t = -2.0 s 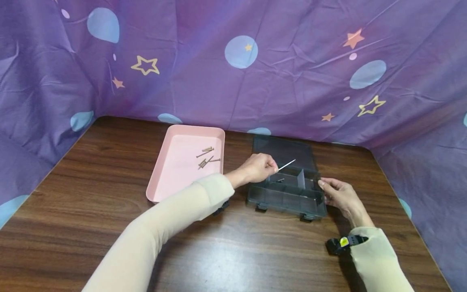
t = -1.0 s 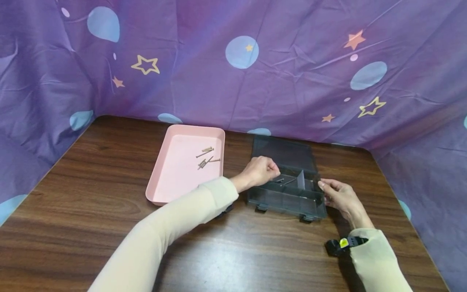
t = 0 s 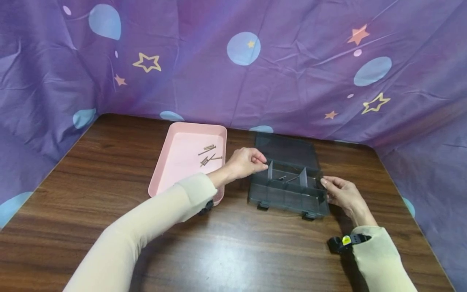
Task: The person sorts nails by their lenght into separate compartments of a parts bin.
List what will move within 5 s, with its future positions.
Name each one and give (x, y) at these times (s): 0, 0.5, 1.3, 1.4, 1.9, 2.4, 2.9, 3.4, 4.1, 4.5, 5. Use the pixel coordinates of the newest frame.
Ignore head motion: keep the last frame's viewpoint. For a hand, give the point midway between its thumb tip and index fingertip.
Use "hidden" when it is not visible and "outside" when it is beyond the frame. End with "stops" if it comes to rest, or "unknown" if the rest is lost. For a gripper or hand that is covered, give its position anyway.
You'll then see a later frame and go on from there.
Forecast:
left hand: (271, 165) (245, 155) (221, 155) (218, 156) (214, 162) stops

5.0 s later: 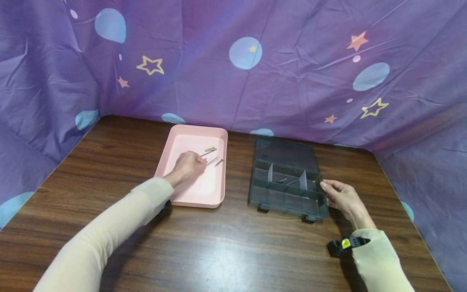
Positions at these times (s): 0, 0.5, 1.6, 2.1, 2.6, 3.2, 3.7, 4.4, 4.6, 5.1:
long silver nail: (212, 161) (211, 160) (254, 158) (272, 164) (285, 171) (290, 174) (290, 177) (292, 183) stops
left hand: (212, 165) (212, 162) (251, 164) (268, 169) (280, 174) (285, 176) (286, 176) (286, 177) (285, 176) (273, 165)

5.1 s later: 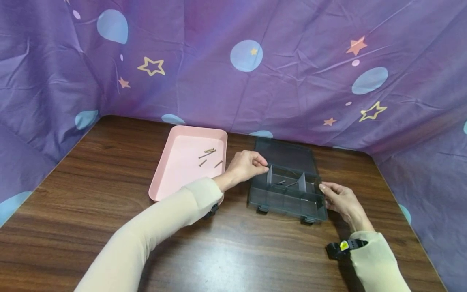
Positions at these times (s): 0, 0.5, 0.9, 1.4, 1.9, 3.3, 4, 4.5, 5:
left hand: (273, 167) (253, 157) (237, 152) (223, 148) (216, 147) (210, 154) stops

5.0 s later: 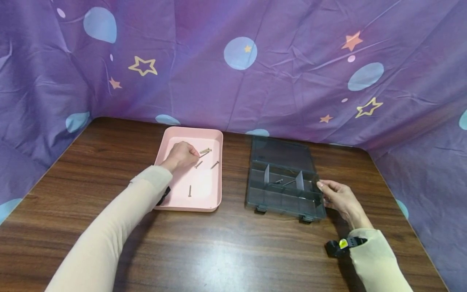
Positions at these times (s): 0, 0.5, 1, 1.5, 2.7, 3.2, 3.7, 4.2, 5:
long silver nail: (204, 154) (204, 154) (205, 151) (206, 147) (256, 156) (272, 164) (282, 168) (289, 173) (288, 177)
left hand: (205, 158) (204, 158) (205, 156) (208, 151) (253, 161) (270, 168) (280, 171) (286, 175) (286, 179)

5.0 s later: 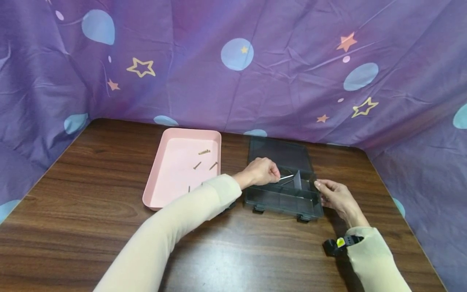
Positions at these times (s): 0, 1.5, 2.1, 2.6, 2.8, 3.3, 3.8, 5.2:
short brass screw: (189, 189) (189, 189) (189, 189) (189, 189) (189, 189) (190, 192) (192, 192) (229, 168)
left hand: (283, 179) (261, 169) (223, 176) (201, 184) (198, 186) (196, 188) (196, 189) (232, 170)

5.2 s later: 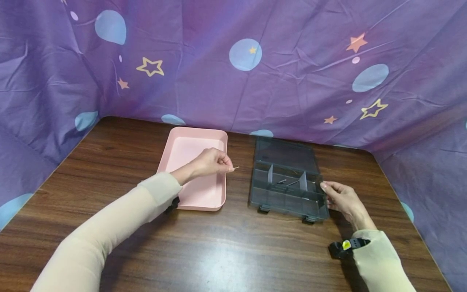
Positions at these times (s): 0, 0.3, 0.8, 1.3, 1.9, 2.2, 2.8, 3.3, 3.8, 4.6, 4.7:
short brass screw: (235, 168) (249, 166) (262, 170) (267, 172) hidden hidden hidden hidden hidden hidden hidden
left hand: (238, 170) (251, 168) (265, 170) (270, 172) (271, 174) (271, 175) (263, 168) (238, 159) (220, 158) (211, 162) (211, 162)

